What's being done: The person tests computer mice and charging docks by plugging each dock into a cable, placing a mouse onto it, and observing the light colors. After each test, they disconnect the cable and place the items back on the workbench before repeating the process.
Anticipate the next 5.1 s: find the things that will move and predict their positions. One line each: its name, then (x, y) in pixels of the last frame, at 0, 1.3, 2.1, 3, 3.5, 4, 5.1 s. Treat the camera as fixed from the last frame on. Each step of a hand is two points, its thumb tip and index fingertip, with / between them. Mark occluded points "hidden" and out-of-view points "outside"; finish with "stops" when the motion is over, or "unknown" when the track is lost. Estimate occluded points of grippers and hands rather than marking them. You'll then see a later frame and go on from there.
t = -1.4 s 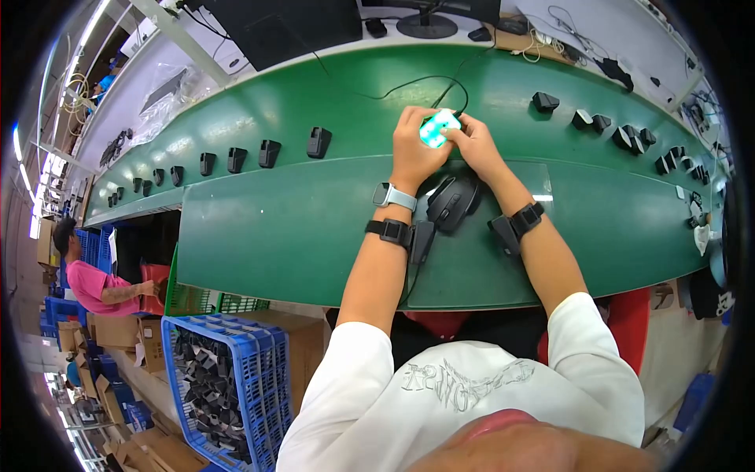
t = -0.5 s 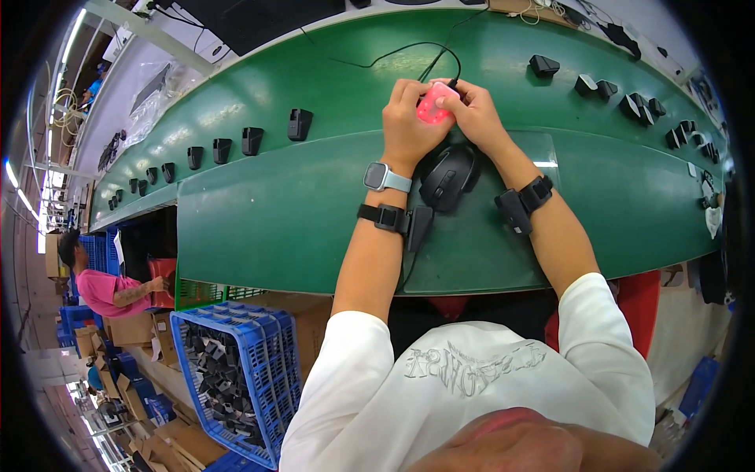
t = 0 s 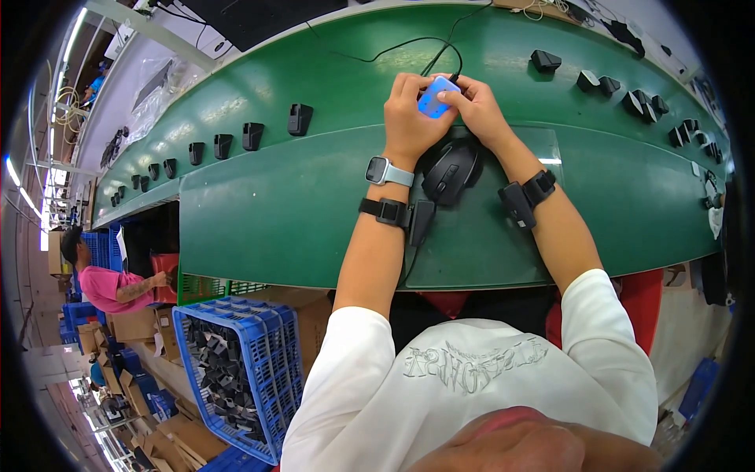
black charging dock: (438, 98) (438, 92) (322, 110) stops
black charging dock: (545, 60) (545, 60) (545, 60) (415, 87) (425, 93) (439, 94) (419, 79)
black computer mouse: (451, 171) (451, 171) (451, 171) (451, 171) (451, 171) (451, 171) (499, 180)
black charging cable: (429, 39) (434, 64) hidden (463, 47) (450, 53) (443, 46) (368, 43)
left hand: (451, 102)/(433, 82) (453, 98)/(433, 78) (474, 44)/(463, 24) (410, 96)/(410, 74) (422, 101)/(423, 79) (427, 84)/(441, 85) (409, 72)/(422, 67)
right hand: (440, 93)/(431, 81) (455, 74)/(454, 92) (424, 112)/(429, 111) (450, 72)/(442, 75) (446, 83)/(442, 84) (452, 73)/(452, 72) (525, 192)/(506, 143)

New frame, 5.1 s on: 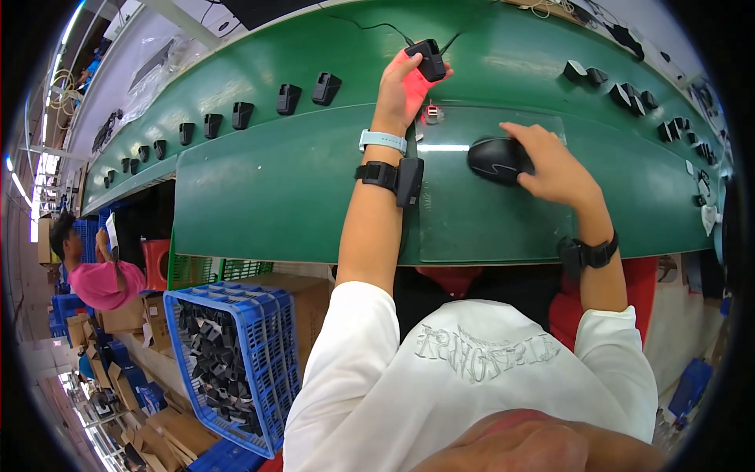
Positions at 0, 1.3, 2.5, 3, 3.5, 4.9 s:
black charging dock: (427, 60) (451, 77) (419, 66) (456, 82) (457, 85) (372, 77)
black computer mouse: (500, 160) (475, 65) (461, 124) (485, 158) stops
black charging cable: (377, 25) (411, 19) (413, 10) (494, 24) (490, 31) (497, 41)
left hand: (416, 55)/(428, 51) (455, 81)/(437, 54) (420, 63)/(415, 53) (463, 94)/(456, 67) (466, 97)/(460, 70) (385, 79)/(355, 73)
right hand: (525, 173)/(507, 126) (473, 77)/(479, 51) (476, 137)/(445, 112) (463, 80)/(457, 73) (459, 85)/(451, 76) (475, 72)/(475, 87)

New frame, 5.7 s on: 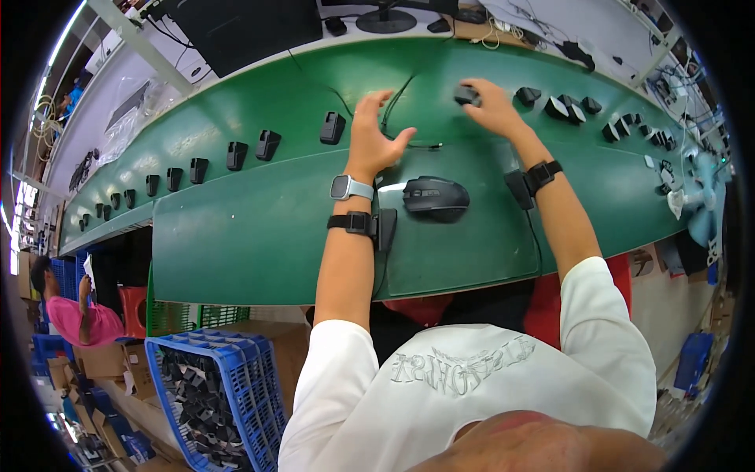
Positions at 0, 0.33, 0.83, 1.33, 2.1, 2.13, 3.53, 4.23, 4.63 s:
black charging dock: (467, 94) (373, 115) (393, 115) (406, 122) (371, 103) (374, 104) (411, 112) (403, 108) (404, 110)
black computer mouse: (435, 198) (435, 198) (435, 198) (435, 198) (433, 184) (430, 175) (422, 108) stops
black charging cable: (401, 145) (401, 145) (425, 78) (438, 73) (347, 61) (346, 60) (375, 70) (368, 71) (369, 71)
left hand: (410, 129)/(393, 95) (388, 121)/(370, 95) (407, 130)/(392, 100) (404, 133)/(405, 109) (383, 106)/(365, 98) (377, 105)/(365, 96) (404, 124)/(388, 98) (387, 115)/(378, 94) (393, 116)/(381, 93)
right hand: (468, 106)/(463, 83) (413, 145)/(411, 123) (427, 105)/(423, 105) (415, 115)/(420, 113) (445, 203)/(429, 163) (444, 187)/(427, 151) (417, 114)/(417, 100) (421, 120)/(414, 99) (431, 120)/(416, 102)

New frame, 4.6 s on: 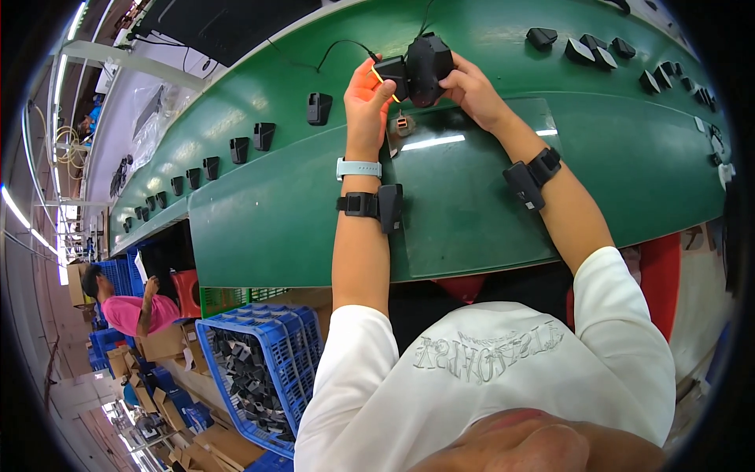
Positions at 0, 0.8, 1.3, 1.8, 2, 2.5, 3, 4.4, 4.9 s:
black charging dock: (390, 78) (403, 80) (401, 80) (400, 80) (401, 81) (398, 76) (408, 80) (401, 80) (416, 80)
black charging cable: (340, 41) (353, 41) (350, 46) (350, 45) (351, 45) (348, 44) (357, 44) (346, 63) (368, 33)
left hand: (394, 80)/(380, 56) (412, 87)/(391, 60) (414, 83)/(392, 62) (414, 84)/(391, 61) (415, 84)/(391, 61) (398, 77)/(389, 56) (420, 90)/(395, 60) (412, 92)/(396, 69) (423, 83)/(401, 59)
right hand: (441, 78)/(423, 59) (435, 77)/(426, 57) (429, 84)/(424, 57) (430, 85)/(425, 57) (430, 85)/(425, 58) (448, 67)/(432, 55) (434, 76)/(431, 49) (429, 92)/(430, 48) (447, 74)/(429, 62)

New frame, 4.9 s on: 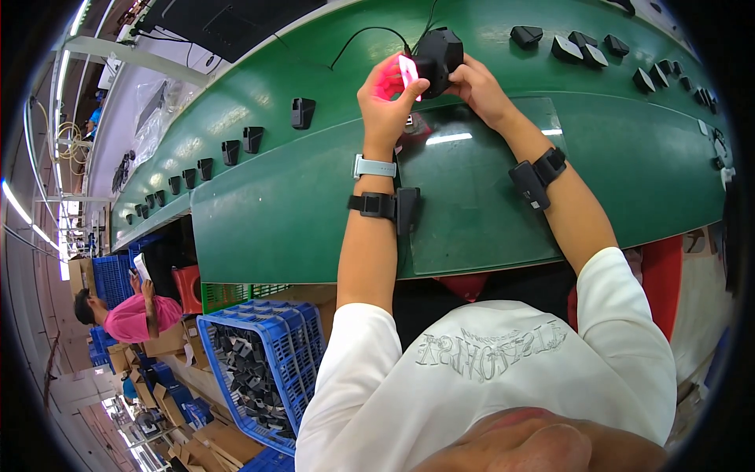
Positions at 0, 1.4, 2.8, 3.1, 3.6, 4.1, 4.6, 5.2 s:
black charging dock: (419, 77) (405, 90) (413, 85) stops
black computer mouse: (440, 58) (419, 67) (427, 61) (428, 64) stops
black charging cable: (369, 28) (351, 68) (357, 66) (360, 70) (361, 69) (354, 74) (356, 74) (356, 61)
left hand: (426, 80)/(404, 54) (421, 89)/(414, 80) (420, 94)/(413, 74) (426, 95)/(419, 76) (428, 97)/(414, 73) (424, 99)/(412, 71) (425, 99)/(415, 72) (409, 80)/(409, 67)
right hand: (451, 71)/(433, 59) (430, 95)/(427, 46) (431, 91)/(436, 42) (431, 89)/(437, 44) (437, 83)/(443, 45) (427, 97)/(437, 49) (426, 94)/(439, 50) (437, 88)/(441, 48)

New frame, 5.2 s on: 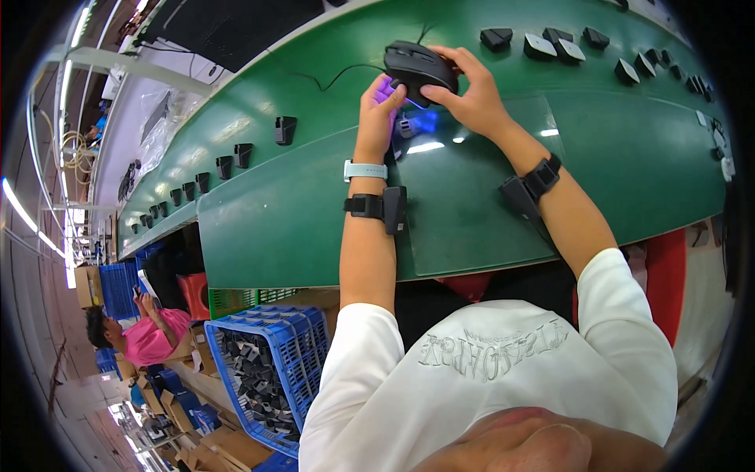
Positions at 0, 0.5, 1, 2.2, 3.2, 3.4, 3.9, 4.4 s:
black charging dock: (405, 91) (388, 82) (408, 91) (405, 84) (319, 121) hidden hidden hidden
black charging dock: (495, 39) (495, 39) (495, 39) (495, 39) (495, 39) (496, 36) outside (430, 81)
black computer mouse: (420, 70) (476, 180) stops
black charging cable: (348, 67) (339, 49) (415, 52) (424, 44) (389, 64) (396, 61) (412, 55) (436, 41)
left hand: (401, 84)/(401, 71) (388, 76)/(391, 63) (425, 96)/(412, 71) (422, 87)/(403, 69) (350, 75)/(328, 64) (469, 41)/(465, 18) outside (401, 91)/(397, 73)
right hand: (427, 91)/(430, 50) (497, 192)/(467, 159) (414, 86)/(409, 80) (416, 76)/(417, 80) (408, 105)/(414, 102) (412, 107)/(415, 105) (410, 88)/(416, 93) (417, 71)/(418, 73)

